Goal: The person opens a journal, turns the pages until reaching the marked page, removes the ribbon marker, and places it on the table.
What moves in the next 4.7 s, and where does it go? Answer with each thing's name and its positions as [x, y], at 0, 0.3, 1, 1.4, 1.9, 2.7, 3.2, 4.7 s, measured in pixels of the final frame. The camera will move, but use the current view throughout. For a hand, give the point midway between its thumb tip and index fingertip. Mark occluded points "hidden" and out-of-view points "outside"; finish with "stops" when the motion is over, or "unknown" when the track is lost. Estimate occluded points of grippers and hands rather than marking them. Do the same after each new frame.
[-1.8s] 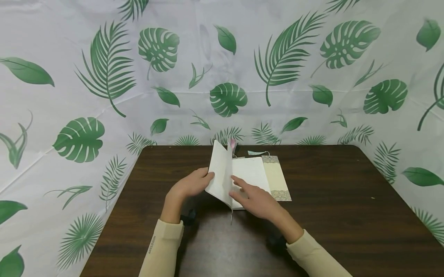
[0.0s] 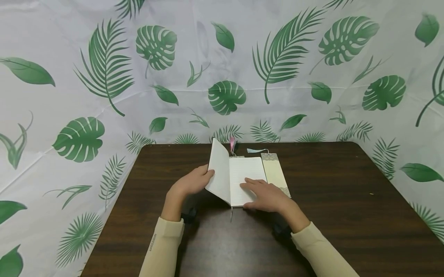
right hand: [244, 195] [245, 195] [254, 188] [256, 163] [235, 179] [229, 189] [232, 189] [253, 193]

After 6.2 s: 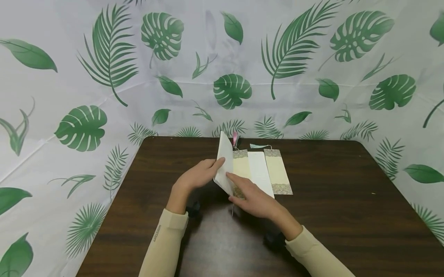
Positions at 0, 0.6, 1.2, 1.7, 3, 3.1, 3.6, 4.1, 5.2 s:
cream bookmark with blue tassel: [241, 170] [241, 170] [242, 175] [244, 174] [296, 168] stops
left hand: [228, 165] [220, 169] stops
right hand: [230, 185] [246, 171] [251, 168] [253, 168] [307, 161] [307, 162] [306, 158] [289, 150] [237, 188]

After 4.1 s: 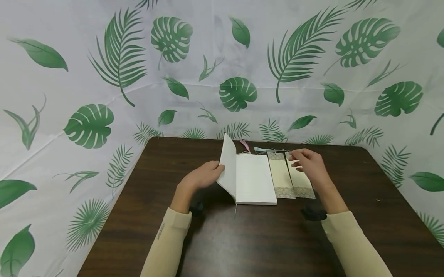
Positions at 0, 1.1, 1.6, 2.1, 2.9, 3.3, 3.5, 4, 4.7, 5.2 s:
right hand: [294, 153] [240, 190] [249, 191] [252, 193] [255, 194] [263, 178] [265, 165] [240, 183] [239, 188] [250, 192]

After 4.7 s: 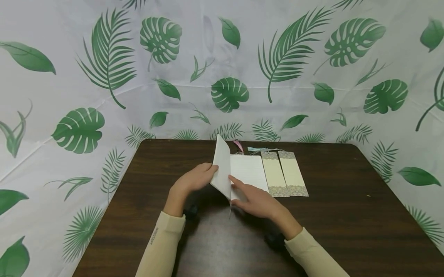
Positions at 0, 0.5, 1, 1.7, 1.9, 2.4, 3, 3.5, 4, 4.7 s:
right hand: [232, 189] [244, 192] [245, 193] [252, 191] [255, 187] [253, 168] [232, 184] [229, 189] [238, 190] [245, 192]

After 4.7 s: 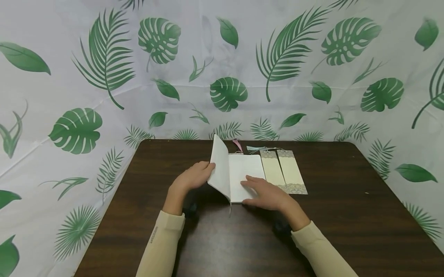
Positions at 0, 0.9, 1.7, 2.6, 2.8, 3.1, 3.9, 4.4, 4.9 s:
cream bookmark with pink tassel: hidden hidden [237, 172] [237, 172] [237, 172] [238, 174] [239, 175] [266, 163] [293, 165]
right hand: [245, 191] [254, 182] [232, 185] [238, 184] [248, 174] [251, 170] [249, 170] [276, 158] [303, 160]

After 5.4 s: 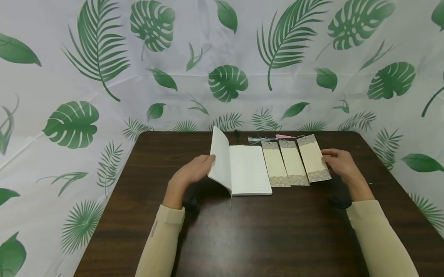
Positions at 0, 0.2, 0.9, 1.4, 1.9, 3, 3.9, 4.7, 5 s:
right hand: [324, 153] [325, 155] [320, 153] [278, 155] [245, 185] [248, 188] [252, 186] [257, 185] [259, 172]

